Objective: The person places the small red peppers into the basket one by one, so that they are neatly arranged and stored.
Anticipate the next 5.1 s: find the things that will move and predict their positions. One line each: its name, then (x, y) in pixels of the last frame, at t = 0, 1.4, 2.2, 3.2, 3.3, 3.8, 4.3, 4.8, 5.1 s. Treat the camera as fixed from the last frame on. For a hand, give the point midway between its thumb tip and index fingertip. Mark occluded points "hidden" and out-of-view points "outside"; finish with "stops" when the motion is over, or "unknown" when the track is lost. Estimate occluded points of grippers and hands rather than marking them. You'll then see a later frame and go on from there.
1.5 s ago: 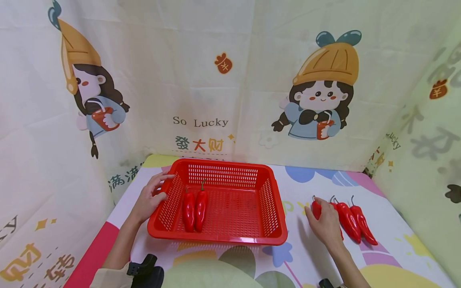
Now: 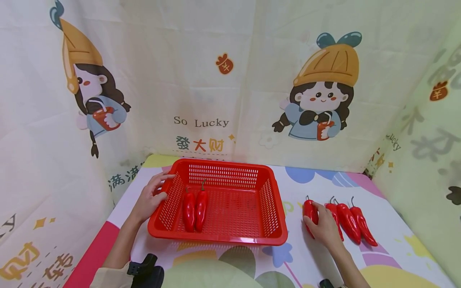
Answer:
small red pepper: (310, 217) (300, 200) (278, 196) (240, 201) (236, 201) (227, 204) (225, 205) (225, 206) (221, 214)
right hand: (311, 215) (299, 197) (276, 193) (235, 199) (232, 198) (222, 201) (220, 202) (221, 204) (217, 208)

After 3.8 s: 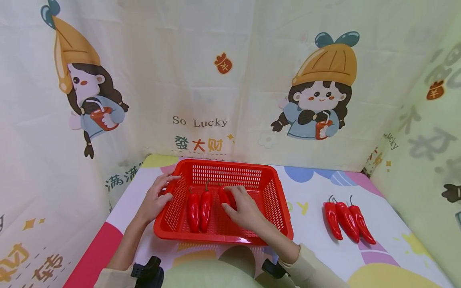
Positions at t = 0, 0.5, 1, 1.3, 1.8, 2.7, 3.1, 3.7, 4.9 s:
small red pepper: (226, 203) (225, 205) (225, 206) (220, 213) stops
right hand: (222, 200) (220, 202) (220, 204) (216, 208) (216, 212) (227, 205) (242, 202) (269, 201) (316, 207)

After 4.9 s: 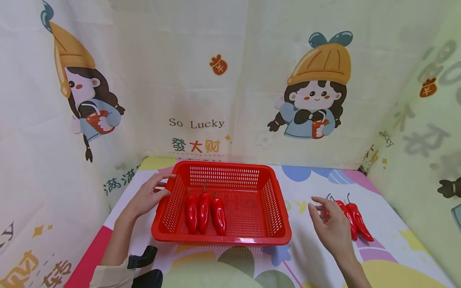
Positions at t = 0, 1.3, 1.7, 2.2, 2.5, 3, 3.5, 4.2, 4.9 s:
right hand: (313, 205) (329, 211) (332, 212) (334, 213) (332, 214) (329, 216) (328, 216) (324, 217) (324, 212)

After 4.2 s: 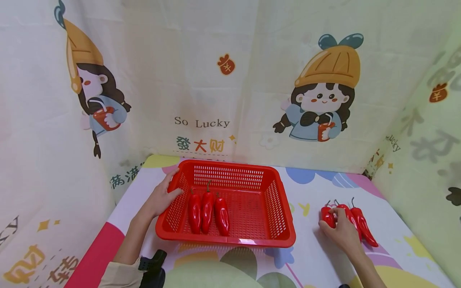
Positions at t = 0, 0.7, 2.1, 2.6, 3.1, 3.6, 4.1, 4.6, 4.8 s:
small red pepper: (328, 219) (328, 215) (311, 202) (305, 200) (295, 197) (287, 196) (276, 195) (264, 197) (261, 198)
right hand: (329, 220) (328, 216) (311, 204) (305, 202) (294, 198) (285, 198) (274, 198) (262, 200) (258, 199)

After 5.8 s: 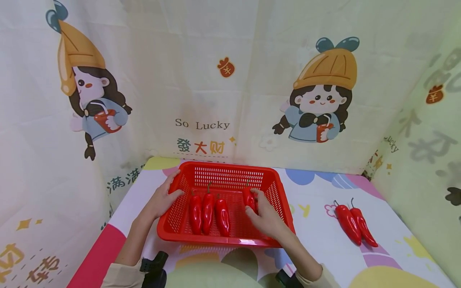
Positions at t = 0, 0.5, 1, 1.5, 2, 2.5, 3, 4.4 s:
small red pepper: (250, 203) (247, 206) (235, 217) stops
right hand: (247, 204) (243, 207) (238, 214) (242, 211) (252, 206) (265, 204) (282, 201) (303, 207)

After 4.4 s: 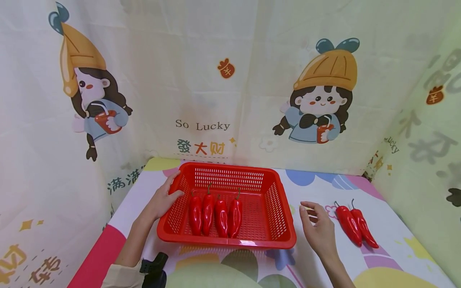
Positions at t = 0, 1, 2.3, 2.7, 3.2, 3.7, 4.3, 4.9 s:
right hand: (303, 207) (322, 211) (340, 217) (345, 217) stops

